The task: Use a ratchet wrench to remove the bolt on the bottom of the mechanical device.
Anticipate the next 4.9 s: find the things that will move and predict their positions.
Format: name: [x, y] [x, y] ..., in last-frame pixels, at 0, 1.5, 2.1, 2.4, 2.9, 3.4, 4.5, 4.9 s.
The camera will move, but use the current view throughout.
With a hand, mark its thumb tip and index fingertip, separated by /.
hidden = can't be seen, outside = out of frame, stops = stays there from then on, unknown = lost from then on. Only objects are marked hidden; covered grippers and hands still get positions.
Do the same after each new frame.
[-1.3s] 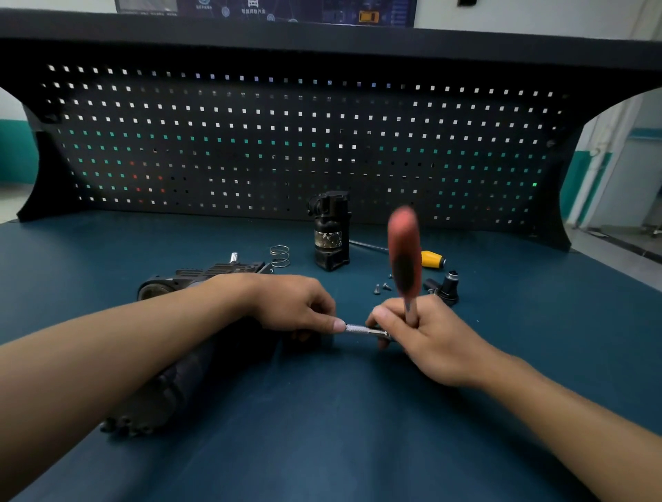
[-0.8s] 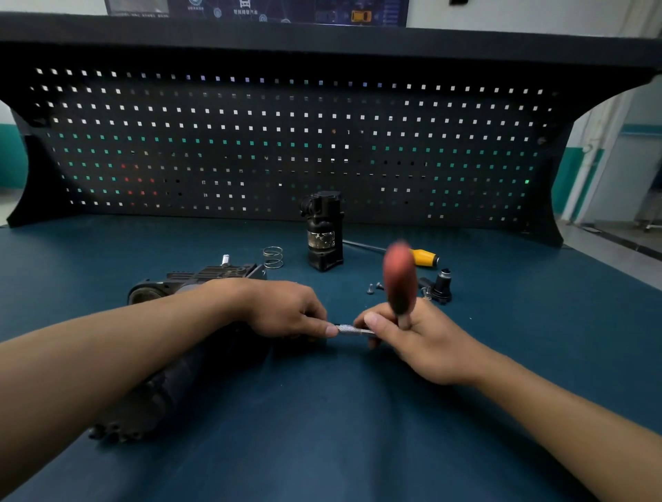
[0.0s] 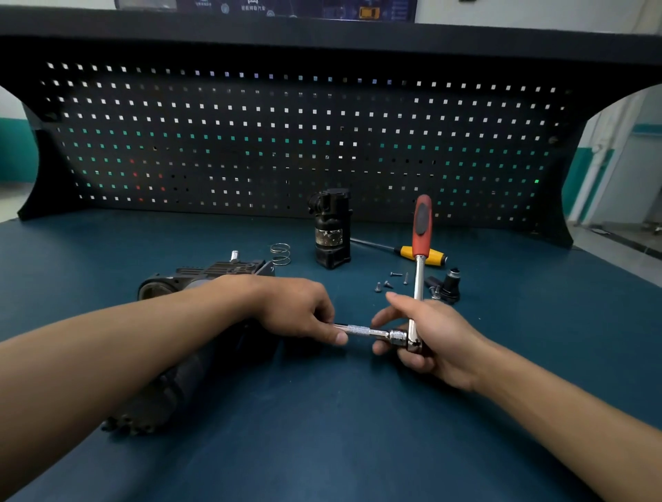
red-handled ratchet wrench with extension bar: [418, 290] [418, 300] [421, 294] [424, 294] [423, 346] [423, 293] [421, 319] [421, 292]
right hand: [386, 293]/[375, 323] [373, 306]/[369, 334] [385, 310]/[378, 332] [385, 305]/[378, 327] [379, 326]/[369, 329] [382, 308]/[374, 333] [381, 322]/[374, 335] [387, 306]/[382, 330]

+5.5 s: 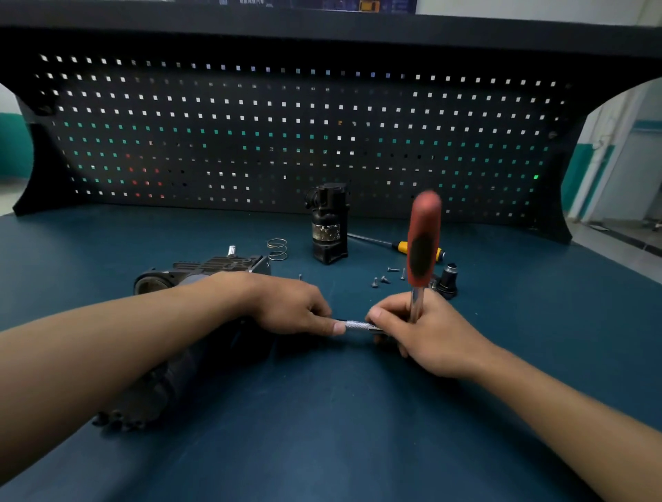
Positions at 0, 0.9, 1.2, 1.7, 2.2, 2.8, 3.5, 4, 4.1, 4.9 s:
red-handled ratchet wrench with extension bar: [416, 303] [414, 286] [413, 285] [412, 287] [412, 338] [413, 280] [412, 282] [412, 285] [413, 286] [409, 326]
right hand: [370, 309]/[376, 332] [369, 302]/[367, 322] [372, 306]/[371, 318] [364, 322]/[366, 326] [365, 327]/[360, 321] [371, 288]/[369, 313] [380, 288]/[370, 313] [380, 296]/[371, 314] [377, 303]/[372, 312] [372, 336]/[388, 336]

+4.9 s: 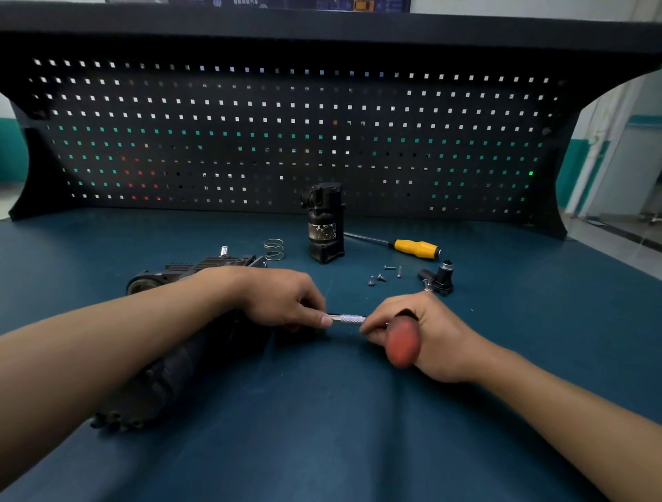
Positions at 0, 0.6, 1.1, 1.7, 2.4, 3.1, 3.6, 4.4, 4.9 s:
red-handled ratchet wrench with extension bar: [404, 323] [406, 280] [406, 284] [395, 307] [407, 280] [400, 315] [403, 289] [405, 277] [403, 345]
right hand: [368, 334]/[384, 333] [366, 299]/[364, 315] [367, 303]/[367, 316] [362, 322]/[364, 326] [371, 297]/[368, 315] [365, 331]/[367, 336] [363, 310]/[359, 324] [360, 312]/[363, 316] [390, 337]/[367, 346]

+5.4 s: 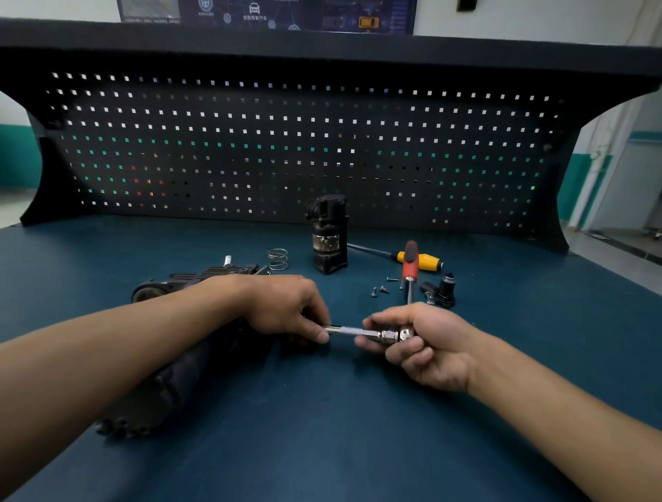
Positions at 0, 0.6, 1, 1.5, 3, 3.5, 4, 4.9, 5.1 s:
red-handled ratchet wrench with extension bar: [410, 296] [408, 292] [409, 291] [442, 274] [435, 291] stops
square metal cover plate: hidden hidden hidden hidden [337, 293] [337, 293] [310, 299] [309, 308] [309, 308]
short silver bolt: hidden [268, 324] [268, 325] [296, 315] hidden [360, 293] stops
left hand: [330, 336]/[319, 343] [252, 332]/[265, 321] [253, 324]/[260, 324] [289, 315]/[296, 314] [369, 296]/[378, 290] [315, 314]/[315, 274] [307, 315]/[319, 282] [305, 296]/[317, 295] [318, 290]/[333, 292]
right hand: [369, 323]/[368, 324] [372, 330]/[364, 326] [373, 331]/[364, 327] [405, 314]/[396, 313] [415, 342]/[403, 340] [410, 341]/[401, 339] stops

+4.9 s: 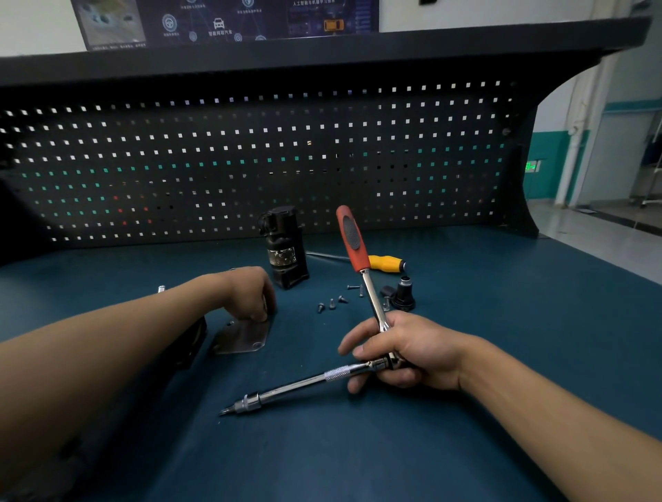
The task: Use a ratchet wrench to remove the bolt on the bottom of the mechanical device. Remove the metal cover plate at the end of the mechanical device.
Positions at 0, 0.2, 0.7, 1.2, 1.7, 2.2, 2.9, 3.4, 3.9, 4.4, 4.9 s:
red-handled ratchet wrench with extension bar: [375, 301] [375, 301] [376, 301] [381, 297] [392, 288] [393, 279] [411, 263] [401, 269] stops
dark cylindrical mechanical device: [119, 393] [119, 393] [119, 393] [109, 388] [133, 376] [128, 372] [164, 350] stops
left hand: [259, 316]/[273, 314] [273, 309]/[290, 308] [316, 304]/[314, 296] [138, 371]/[168, 356] [181, 311]/[165, 335] [191, 301]/[174, 323] [217, 285]/[198, 308] [210, 290]/[189, 317] [206, 292]/[200, 314] stops
right hand: [355, 355]/[343, 354] [355, 355]/[344, 353] [355, 354]/[344, 352] [359, 346]/[349, 344] [361, 335]/[352, 329] [357, 322]/[351, 317] [376, 306]/[369, 300] [370, 310]/[363, 306] stops

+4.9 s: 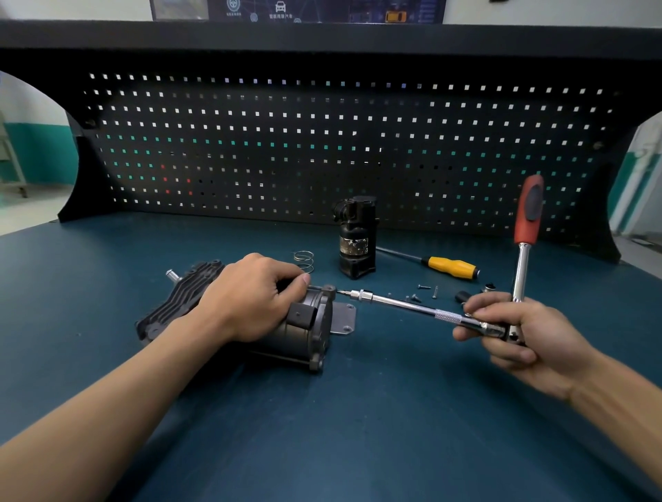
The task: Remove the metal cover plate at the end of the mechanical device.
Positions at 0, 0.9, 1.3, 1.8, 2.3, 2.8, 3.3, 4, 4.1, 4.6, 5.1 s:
red-handled ratchet wrench with extension bar: [520, 277] [519, 278] [516, 282] [511, 279] [536, 315] [506, 279] [524, 281] [508, 282] [503, 284] [538, 353] [509, 275]
left hand: [307, 270]/[296, 290] [305, 270]/[300, 288] [305, 270]/[304, 286] [303, 274]/[292, 288] [305, 269]/[286, 286] [302, 269]/[276, 287] [307, 268]/[282, 288] [309, 268]/[275, 289] [310, 269]/[276, 291] [308, 267]/[284, 293] [309, 268]/[278, 291]
right hand: [476, 314]/[467, 308] [476, 314]/[467, 308] [475, 319]/[464, 310] [463, 317]/[449, 314] [457, 306]/[450, 304] [478, 276]/[451, 313] [451, 324]/[450, 322] [480, 278]/[453, 312] [473, 289]/[455, 312] [457, 317]/[446, 308] [472, 278]/[451, 312]

